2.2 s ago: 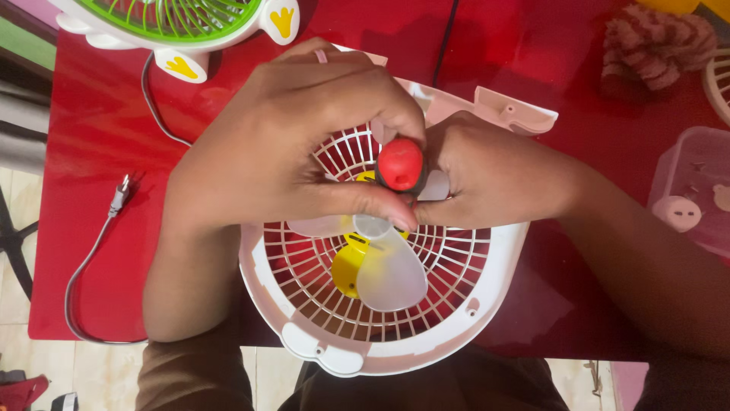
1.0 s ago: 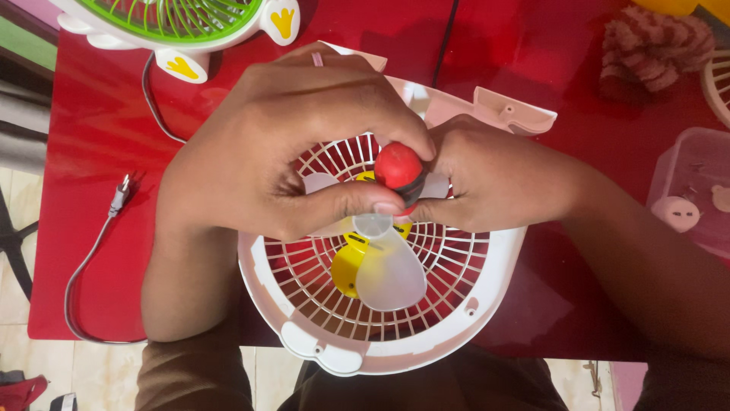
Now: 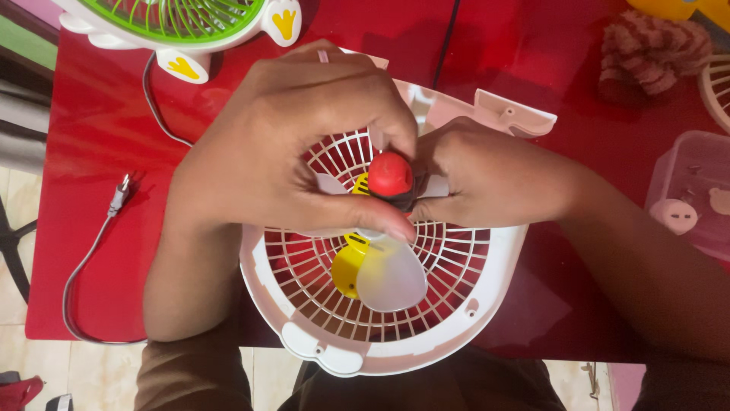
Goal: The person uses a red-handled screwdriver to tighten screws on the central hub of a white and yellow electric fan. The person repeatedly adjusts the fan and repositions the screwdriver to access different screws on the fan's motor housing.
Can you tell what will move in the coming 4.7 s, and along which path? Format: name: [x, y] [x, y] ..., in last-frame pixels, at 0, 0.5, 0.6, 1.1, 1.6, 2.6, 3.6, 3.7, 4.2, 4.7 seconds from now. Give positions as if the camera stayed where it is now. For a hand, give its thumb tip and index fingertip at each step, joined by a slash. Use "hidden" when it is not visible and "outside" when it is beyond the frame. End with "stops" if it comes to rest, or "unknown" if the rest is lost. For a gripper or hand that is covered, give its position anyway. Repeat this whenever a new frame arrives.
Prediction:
red and black screwdriver: [395, 180] [395, 179] [394, 180] [394, 186] [396, 186] [396, 182] [397, 181] [389, 172] [373, 112] [341, 55]
left hand: [402, 234]/[392, 161] [400, 232]/[403, 167] [401, 240]/[403, 171] [402, 255]/[403, 174] [405, 255]/[403, 175] [397, 236]/[415, 170] [402, 241]/[391, 167] [381, 220]/[381, 153] [365, 70]/[317, 83] [333, 113]/[328, 70]
right hand: [413, 225]/[399, 194] [402, 228]/[395, 204] [405, 228]/[397, 206] [406, 230]/[401, 205] [408, 231]/[400, 204] [400, 228]/[385, 192] [407, 226]/[400, 202] [406, 221]/[390, 191] [424, 138]/[421, 150] [432, 142]/[411, 165]

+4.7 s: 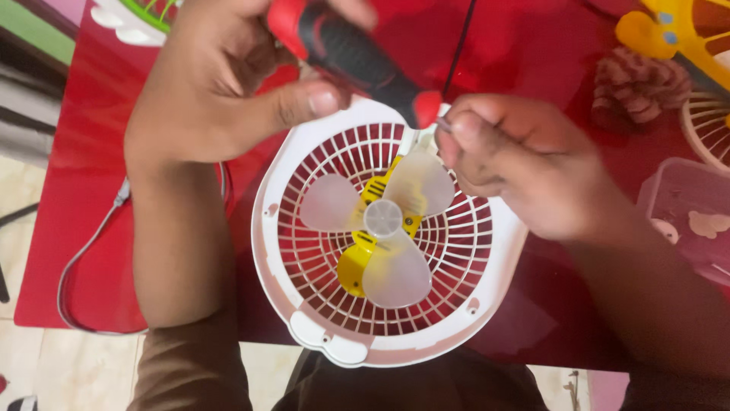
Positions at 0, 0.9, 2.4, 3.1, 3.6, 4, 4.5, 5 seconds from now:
red and black screwdriver: [371, 71] [430, 153] [414, 170] [412, 164] [411, 179] [404, 179] [410, 183] [399, 188]
left hand: [361, 120]/[360, 82] [417, 203]/[420, 143] [423, 221]/[427, 149] [411, 183]/[434, 131] [401, 194]/[428, 152] [400, 185]/[437, 152] [374, 167]/[432, 164] [390, 193]/[414, 168]
right hand: [442, 153]/[421, 174] [407, 205]/[374, 178] [401, 217]/[387, 217] [416, 216]/[392, 159] [419, 229]/[406, 182] [410, 217]/[418, 185] [429, 209]/[403, 164] [411, 213]/[384, 169]

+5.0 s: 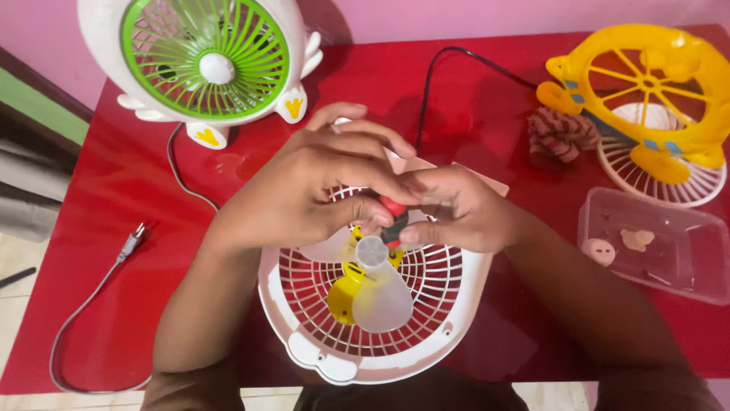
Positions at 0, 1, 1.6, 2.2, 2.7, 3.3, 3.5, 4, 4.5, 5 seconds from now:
red and black screwdriver: [392, 221] [397, 224] [393, 223] [404, 214] [401, 222] [406, 226] [399, 227] [403, 230] stops
left hand: [388, 223]/[406, 202] [400, 240]/[404, 203] [395, 240]/[405, 215] [391, 228]/[411, 197] [410, 249]/[415, 210] [406, 225]/[428, 200] [397, 224]/[412, 206] [409, 252]/[428, 220] [411, 259]/[428, 221] [408, 252]/[409, 223]
right hand: [402, 242]/[377, 210] [396, 251]/[380, 190] [408, 242]/[381, 178] [401, 244]/[388, 188] [405, 253]/[394, 192] [401, 261]/[372, 200] [421, 256]/[389, 227] [411, 260]/[384, 202] [398, 269]/[380, 207] [407, 264]/[390, 156]

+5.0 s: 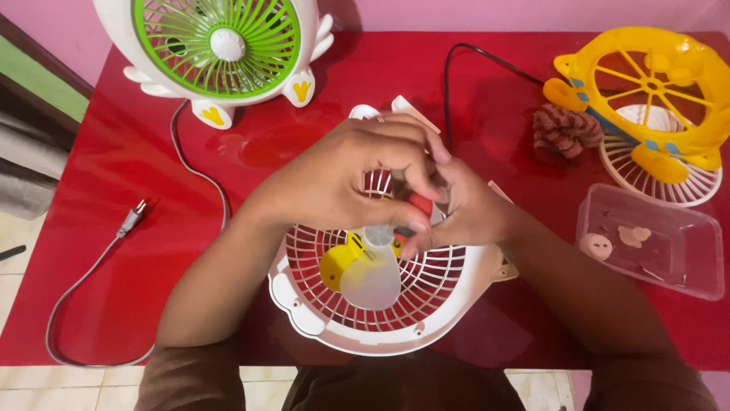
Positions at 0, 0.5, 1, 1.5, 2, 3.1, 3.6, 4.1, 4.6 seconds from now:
left hand: [423, 232]/[426, 202] [418, 229]/[418, 191] [420, 235]/[431, 201] [420, 258]/[425, 211] [410, 248]/[422, 219] [404, 248]/[420, 224] [414, 235]/[423, 214] [416, 255]/[428, 201] [412, 241]/[407, 209]
right hand: [418, 248]/[403, 143] [411, 244]/[394, 192] [413, 240]/[389, 181] [414, 246]/[398, 212] [413, 245]/[388, 209] [407, 264]/[384, 216] [422, 238]/[383, 183] [416, 246]/[398, 209] [416, 226]/[396, 201]

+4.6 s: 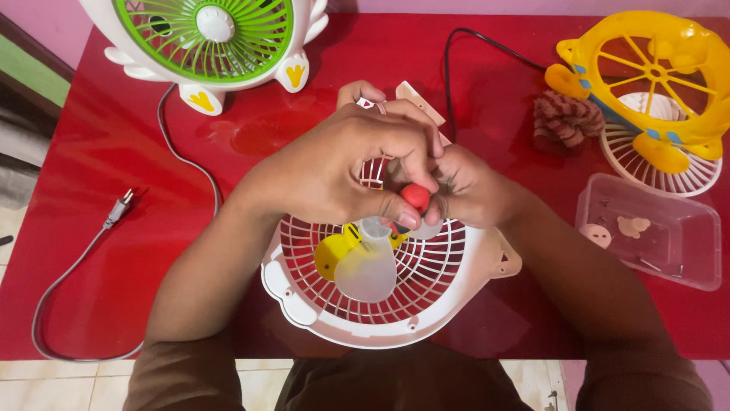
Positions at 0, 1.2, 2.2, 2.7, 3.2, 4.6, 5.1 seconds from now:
red and black screwdriver: [411, 207] [393, 171] [375, 131] [377, 153] [374, 161] [335, 97] [331, 96]
left hand: [413, 233]/[409, 199] [358, 183]/[371, 142] [383, 113]/[389, 90] [401, 148]/[403, 121] [397, 161]/[406, 123] [329, 103]/[307, 57] [305, 97]/[293, 62]
right hand: [415, 218]/[395, 191] [687, 227]/[677, 215] [661, 179]/[668, 162] [418, 165]/[409, 136] [418, 178]/[414, 152] [418, 166]/[411, 153] [423, 163]/[415, 152]

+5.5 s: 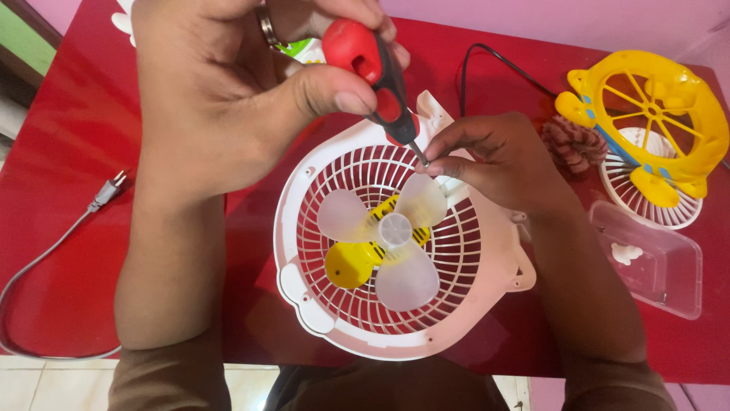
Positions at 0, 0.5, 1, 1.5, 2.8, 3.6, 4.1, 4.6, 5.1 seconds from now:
red and black screwdriver: [382, 91] [384, 56] [379, 59] [376, 64] [406, 155] [395, 149] [405, 158] [406, 169] [400, 154]
white fan housing with yellow motor and clear blades: [394, 232] [394, 232] [394, 232] [393, 227] [427, 237] stops
small metal screw: [427, 164] [428, 176] [417, 175] [398, 167] hidden hidden hidden hidden hidden
left hand: [345, 70]/[340, 39] outside [312, 13]/[358, 0] [323, 11]/[359, 7] [425, 161]/[430, 120] [410, 159]/[416, 114] [417, 166]/[421, 122] [424, 178]/[428, 140] [413, 161]/[414, 117]
right hand: [435, 170]/[431, 158] [434, 169]/[447, 154] [434, 167]/[441, 148] [466, 199]/[481, 166] [495, 152]/[483, 99] [497, 158]/[486, 104] stops

